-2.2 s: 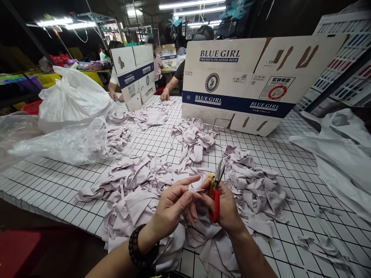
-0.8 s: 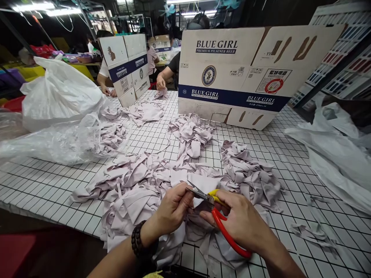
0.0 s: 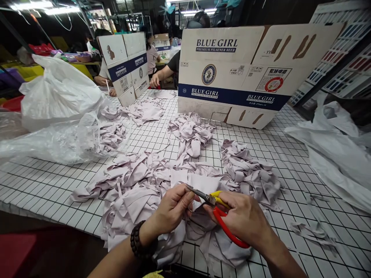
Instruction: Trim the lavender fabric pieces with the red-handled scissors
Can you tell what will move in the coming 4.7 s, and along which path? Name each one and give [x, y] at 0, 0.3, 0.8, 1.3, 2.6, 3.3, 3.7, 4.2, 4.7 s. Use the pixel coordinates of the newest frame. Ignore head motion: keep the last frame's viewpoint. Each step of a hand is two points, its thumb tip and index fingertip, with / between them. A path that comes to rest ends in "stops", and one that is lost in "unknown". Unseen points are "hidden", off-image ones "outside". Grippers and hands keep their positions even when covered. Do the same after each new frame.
red and yellow handled scissors: [216, 205] [217, 198] [236, 184] [230, 190] [237, 166] [217, 190] [224, 194] [226, 198] [220, 207]
lavender fabric piece: [196, 202] [198, 200] [185, 219] [141, 103] hidden hidden hidden hidden hidden
lavender fabric piece: hidden hidden hidden hidden [206, 191] [201, 205] [205, 204] [203, 206] [200, 211]
left hand: [194, 193]/[197, 201] [192, 189]/[195, 197] [192, 197]/[192, 210] [168, 105]/[162, 115] [201, 194]/[197, 197] [201, 181]/[202, 187] [202, 191]/[203, 202] [194, 186]/[196, 196] [196, 190]/[197, 201]
right hand: [207, 208]/[224, 214] [204, 208]/[210, 197] [214, 188]/[225, 193] [213, 188]/[221, 194] [216, 179]/[223, 173] [198, 192]/[207, 189] [211, 197]/[206, 186] [209, 204]/[219, 202] [208, 207]/[221, 211]

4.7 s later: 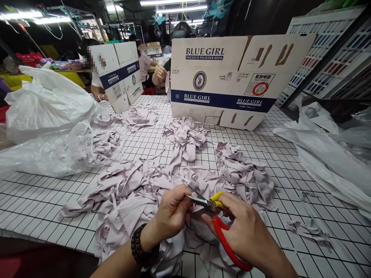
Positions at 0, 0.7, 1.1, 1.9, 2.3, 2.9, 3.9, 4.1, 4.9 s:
red and yellow handled scissors: [217, 212] [214, 213] [213, 213] [218, 207] [208, 199] [218, 210] [207, 202] [204, 200] [216, 216]
lavender fabric piece: [197, 218] [196, 219] [196, 219] [181, 198] [180, 199] [182, 200] [177, 198] [176, 197] [179, 196]
left hand: [192, 196]/[193, 208] [191, 196]/[195, 209] [191, 197]/[194, 211] [153, 168]/[151, 177] [188, 201]/[189, 204] [199, 207]/[204, 215] [194, 210]/[200, 219] [189, 205]/[193, 213] [189, 204]/[193, 217]
right hand: [204, 213]/[217, 215] [206, 216]/[220, 222] [206, 215]/[224, 224] [204, 213]/[209, 203] [202, 199]/[207, 199] [200, 215]/[204, 217] [189, 204]/[190, 197] [187, 204]/[190, 200] [207, 223]/[219, 222]

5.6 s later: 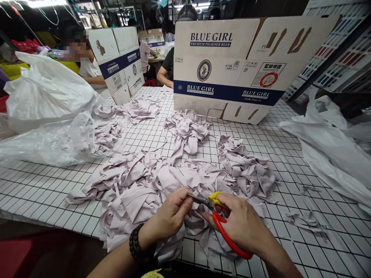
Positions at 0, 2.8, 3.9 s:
red and yellow handled scissors: [216, 208] [222, 193] [209, 186]
left hand: [193, 199]/[195, 209] [171, 164]/[170, 159] [189, 217]/[196, 206]
right hand: [206, 213]/[218, 215] [206, 199]/[213, 196] [194, 188]/[200, 188]

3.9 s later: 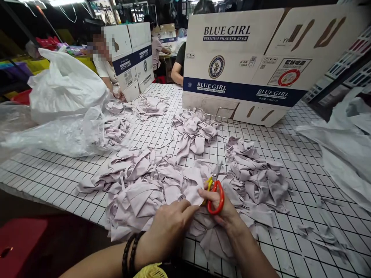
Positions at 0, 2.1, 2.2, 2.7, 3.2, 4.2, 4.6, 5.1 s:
red and yellow handled scissors: [214, 188] hidden [213, 192] [207, 205] [208, 206] [223, 198] [225, 195] [326, 210]
lavender fabric piece: [197, 189] [189, 188] [192, 193] [194, 196] [194, 197] [193, 197] [197, 200] [233, 206]
left hand: [191, 217]/[199, 207] [173, 182]/[182, 188] [178, 185]/[185, 192] [184, 193]/[185, 206] [185, 193]/[185, 209] [188, 196]/[195, 205] [199, 232]/[207, 231] [191, 173]/[198, 174]

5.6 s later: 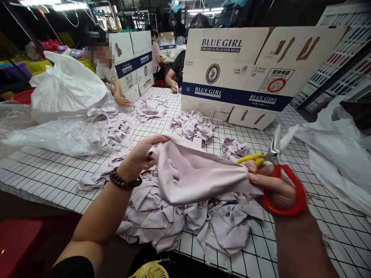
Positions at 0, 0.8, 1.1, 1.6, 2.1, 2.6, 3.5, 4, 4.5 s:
red and yellow handled scissors: [274, 168] [248, 188] [220, 199] [204, 195] [210, 191] [215, 193] [219, 203] [216, 204] [215, 205]
lavender fabric piece: [200, 174] [210, 176] [207, 179] stops
left hand: [165, 140]/[168, 141] [194, 186]/[185, 190] [191, 198]/[186, 202] [174, 195]/[171, 203] [194, 199]/[192, 205] [199, 194]/[203, 203] [200, 190]/[199, 204] [200, 192]/[197, 203] [200, 191]/[201, 200]
right hand: [248, 172]/[251, 170] [238, 188]/[246, 188] [205, 203]/[208, 194] [198, 200]/[202, 196] [200, 189]/[203, 187] [198, 190]/[205, 192] [215, 210]/[222, 209] [208, 208]/[219, 209] [210, 209]/[224, 215]

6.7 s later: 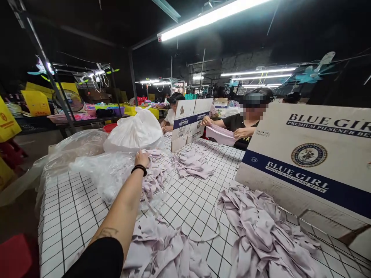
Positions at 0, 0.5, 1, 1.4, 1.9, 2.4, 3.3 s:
lavender fabric piece: hidden [155, 156] [262, 224] hidden hidden hidden hidden

